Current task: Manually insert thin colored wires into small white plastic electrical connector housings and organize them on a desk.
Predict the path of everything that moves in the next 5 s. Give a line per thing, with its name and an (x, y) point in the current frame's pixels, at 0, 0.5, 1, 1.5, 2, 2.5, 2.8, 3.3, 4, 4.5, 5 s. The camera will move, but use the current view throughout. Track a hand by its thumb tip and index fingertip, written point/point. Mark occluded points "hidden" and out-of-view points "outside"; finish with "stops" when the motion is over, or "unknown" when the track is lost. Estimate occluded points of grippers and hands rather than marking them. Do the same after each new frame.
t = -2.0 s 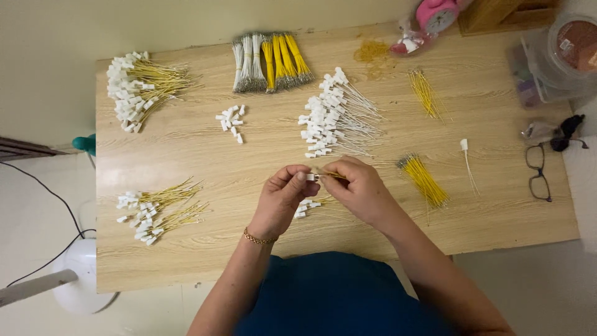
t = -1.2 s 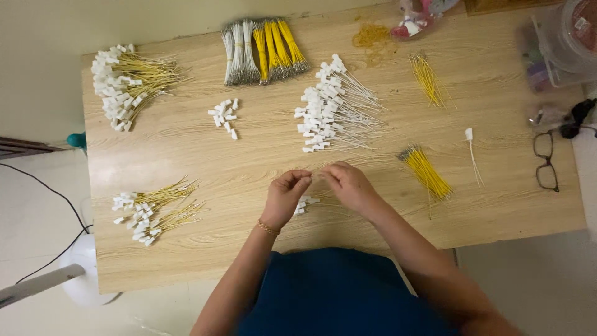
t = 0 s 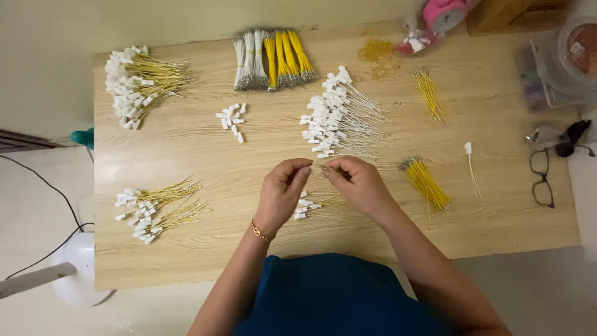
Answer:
small bunch of yellow wires: (340, 171) (337, 181) (342, 179) (341, 181) (338, 179) (332, 188) (358, 167) (365, 156) (328, 182) stops
white connector with wire: (312, 166) (312, 183) (312, 181) (313, 182) (316, 181) (317, 188) (308, 190) hidden hidden hidden hidden
white connector with wire: hidden hidden hidden hidden (324, 154) (324, 154) (324, 154) (325, 147) (300, 176) (308, 186) (312, 184)
left hand: (306, 169)/(309, 163) (309, 181)/(313, 178) (303, 177)/(309, 173) (302, 177)/(309, 174) (304, 176)/(309, 175) (309, 183)/(311, 184) (308, 187)/(306, 186) (326, 154)/(321, 149) (298, 180)/(296, 171) (305, 189)/(302, 182) (312, 187)/(308, 179)
right hand: (328, 176)/(326, 173) (326, 189)/(323, 185) (331, 186)/(330, 183) (329, 187)/(330, 184) (330, 186)/(330, 183) (325, 189)/(327, 190) (354, 165)/(349, 164) (356, 158)/(355, 156) (323, 184)/(320, 184) (328, 193)/(322, 190) (326, 190)/(326, 188)

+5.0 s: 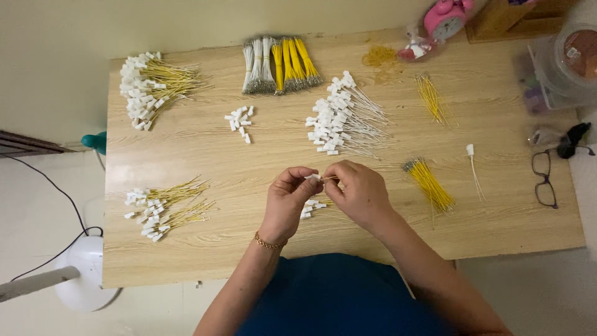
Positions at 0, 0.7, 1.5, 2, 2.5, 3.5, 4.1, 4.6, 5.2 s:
small bunch of yellow wires: (329, 178) (344, 169) (358, 160) (337, 173) (335, 183) (330, 180) hidden hidden hidden
white connector with wire: hidden hidden (319, 164) (310, 172) (309, 180) (314, 181) (315, 180) (310, 184) (308, 183)
left hand: (314, 181)/(311, 174) (311, 164)/(314, 158) (319, 163)/(319, 162) (314, 179)/(313, 166) (305, 184)/(307, 171) (305, 182)/(310, 174) (311, 179)/(314, 173) (315, 146)/(316, 138) (323, 152)/(323, 144)
right hand: (327, 182)/(327, 181) (330, 185)/(325, 182) (353, 162)/(352, 159) (332, 178)/(333, 174) (331, 185)/(332, 185) (326, 182)/(331, 182) (325, 180)/(332, 181) (323, 189)/(322, 185) (423, 181)/(435, 173)

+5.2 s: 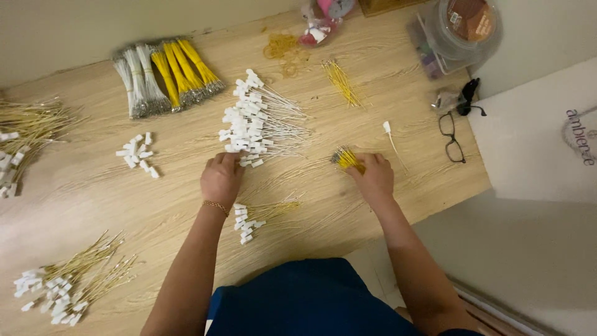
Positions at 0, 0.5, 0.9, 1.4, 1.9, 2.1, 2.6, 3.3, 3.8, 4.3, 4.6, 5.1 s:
thicker bunch of yellow wires: hidden hidden hidden hidden hidden (354, 159) (361, 138) (354, 133) (248, 228) (265, 204) (254, 224) (244, 232)
white connector with wire: (243, 161) (229, 166) (196, 197) (197, 221) (198, 223) (199, 223) (197, 226) (188, 230) (231, 184) (197, 226) (230, 234) (225, 244)
left hand: (241, 170)/(238, 162) (228, 174)/(228, 164) (197, 206)/(192, 195) (200, 230)/(195, 221) (201, 232)/(196, 222) (202, 233)/(197, 223) (200, 234)/(195, 224) (190, 238)/(187, 227) (220, 192)/(220, 179) (198, 229)/(193, 217) (231, 236)/(227, 222) (224, 245)/(225, 238)
right hand: (348, 171)/(357, 161) (347, 166)/(358, 154) (346, 167)/(354, 163) (350, 169)/(358, 168) (355, 160)/(360, 160) (347, 165)/(356, 158) (366, 145)/(369, 143) (355, 145)/(354, 150) (252, 236)/(267, 234) (261, 207)/(265, 220) (248, 234)/(256, 240) (237, 244)/(246, 249)

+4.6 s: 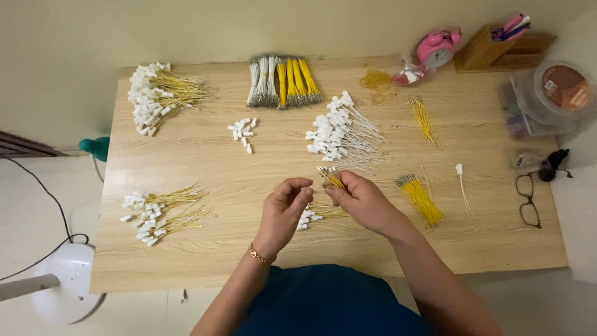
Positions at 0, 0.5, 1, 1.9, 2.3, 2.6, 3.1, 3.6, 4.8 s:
thicker bunch of yellow wires: (335, 181) (325, 185) (327, 181) (329, 186) (323, 181) (324, 182) (323, 180) (387, 148) (336, 167)
white connector with wire: hidden hidden hidden (318, 163) (318, 163) (318, 163) (318, 163) (318, 163) (304, 173)
left hand: (309, 191)/(309, 181) (305, 192)/(306, 189) (302, 190)/(306, 194) (303, 195)/(306, 188) (300, 190)/(303, 183) (300, 186)/(305, 181) (309, 185)/(312, 181) (315, 184)/(316, 177) (307, 174)/(305, 163)
right hand: (328, 187)/(331, 195) (317, 192)/(320, 201) (315, 192)/(318, 194) (323, 193)/(320, 189) (320, 191)/(321, 186) (319, 190)/(324, 188) (321, 187)/(326, 187) (383, 149)/(381, 151) (330, 174)/(332, 171)

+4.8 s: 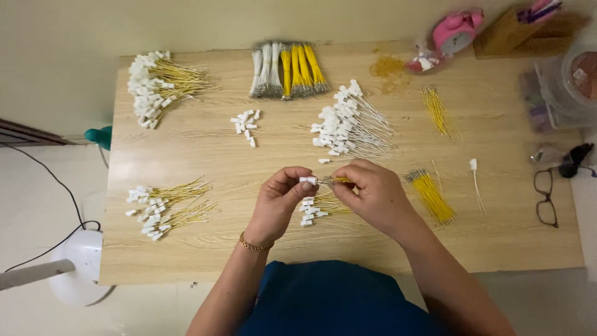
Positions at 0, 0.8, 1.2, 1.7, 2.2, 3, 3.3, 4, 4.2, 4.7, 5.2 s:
thicker bunch of yellow wires: (340, 180) (342, 182) (335, 180) (349, 173) (352, 164) (348, 172) (353, 181) (350, 187) (347, 186) (342, 180) (335, 178)
white connector with wire: (325, 161) (325, 161) (325, 161) (325, 161) (323, 152) (325, 179) (328, 188) (323, 191) (323, 192) (326, 184) (324, 179)
left hand: (309, 184)/(308, 172) (314, 191)/(314, 181) (316, 187)/(315, 180) (313, 194)/(313, 187) (321, 161)/(320, 155) (320, 180)/(323, 178) (322, 185)/(323, 180) (308, 184)/(316, 182) (309, 183)/(317, 182) (314, 180)/(317, 180) (320, 183)/(320, 180)
right hand: (334, 188)/(336, 184) (331, 194)/(335, 191) (326, 187)/(330, 185) (344, 176)/(346, 172) (348, 169)/(345, 168) (335, 180)/(337, 181) (339, 190)/(340, 188) (340, 197)/(341, 191) (337, 196)/(337, 189) (335, 189)/(338, 186) (340, 184)/(341, 184)

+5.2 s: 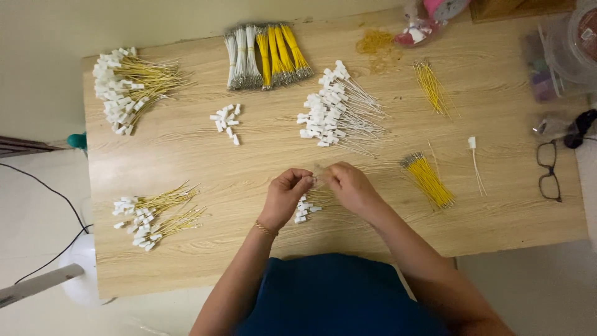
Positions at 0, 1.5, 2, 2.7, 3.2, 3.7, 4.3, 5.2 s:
thicker bunch of yellow wires: (325, 174) (337, 175) (338, 195) (328, 194) (323, 185) (382, 139) (360, 142) (335, 196)
white connector with wire: hidden (308, 186) (311, 212) (309, 209) (309, 188) (307, 171) (310, 165) hidden
white connector with wire: hidden hidden hidden hidden hidden hidden (318, 127) (311, 203)
left hand: (309, 180)/(309, 177) (307, 186)/(306, 171) (303, 199)/(308, 187) (304, 197)/(310, 187) (306, 191)/(309, 186) (305, 161)/(304, 156) (321, 134)/(320, 126) (306, 201)/(306, 195)
right hand: (330, 180)/(331, 180) (328, 181)/(330, 179) (329, 204)/(331, 199) (326, 199)/(328, 198) (321, 192)/(326, 188) (374, 141)/(371, 142) (346, 149)/(348, 146) (321, 209)/(320, 201)

